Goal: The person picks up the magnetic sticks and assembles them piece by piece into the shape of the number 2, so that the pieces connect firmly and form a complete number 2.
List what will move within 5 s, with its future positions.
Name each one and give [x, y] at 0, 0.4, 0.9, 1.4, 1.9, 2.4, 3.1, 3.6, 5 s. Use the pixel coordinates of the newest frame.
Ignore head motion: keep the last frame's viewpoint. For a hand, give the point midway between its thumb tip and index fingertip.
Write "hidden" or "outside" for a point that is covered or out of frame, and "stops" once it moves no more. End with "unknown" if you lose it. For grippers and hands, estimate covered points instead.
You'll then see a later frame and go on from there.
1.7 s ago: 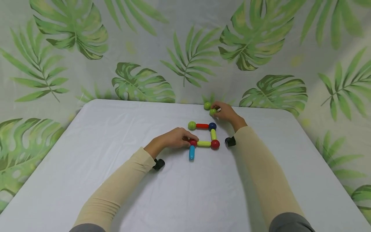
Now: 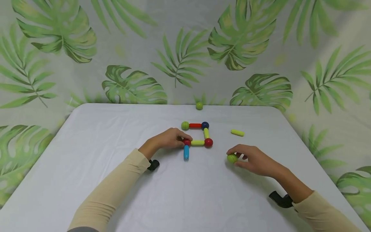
green magnetic ball: [232, 159] [222, 160] [213, 160] [205, 162] [194, 162] [189, 160] [185, 160] stops
right hand: [233, 159] [223, 160] [214, 159] [206, 161] [196, 161] [193, 159] [189, 159] [202, 153] [242, 131]

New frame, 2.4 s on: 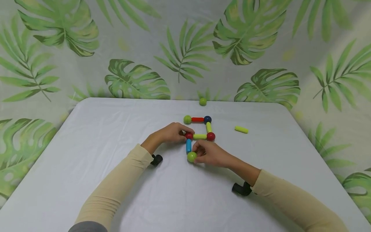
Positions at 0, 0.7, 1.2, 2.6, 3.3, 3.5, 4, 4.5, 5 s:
yellow-green magnetic stick: [242, 130] [242, 130] [242, 130] [242, 130] [241, 129] [242, 130] [245, 131] [252, 149] [235, 157]
right hand: [196, 156] [192, 156] [205, 150] [246, 129] [242, 129] [243, 130] [246, 131] [253, 150] [236, 158]

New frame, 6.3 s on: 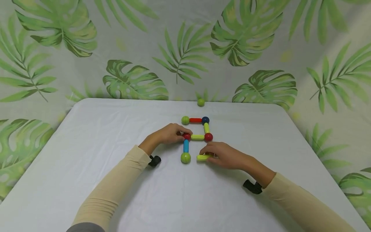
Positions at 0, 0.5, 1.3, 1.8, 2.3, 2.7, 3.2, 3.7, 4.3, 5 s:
left hand: [191, 137] [191, 137] [179, 141] [176, 156] [190, 157] stops
right hand: [206, 158] [200, 157] [199, 159] [222, 158] [232, 149] [230, 147] [226, 141] [216, 114] [209, 102] [206, 108]

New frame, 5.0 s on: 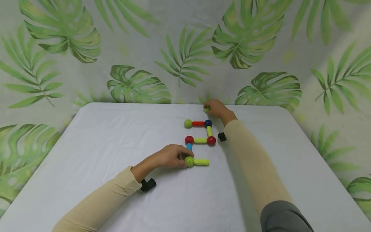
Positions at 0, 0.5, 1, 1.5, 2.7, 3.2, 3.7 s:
green magnetic ball: [206, 109] [210, 111] [212, 110] [224, 130] [225, 160] [216, 157] [213, 156]
right hand: [208, 110] [211, 112] [211, 111] [224, 132] [227, 159] [217, 157] [215, 157]

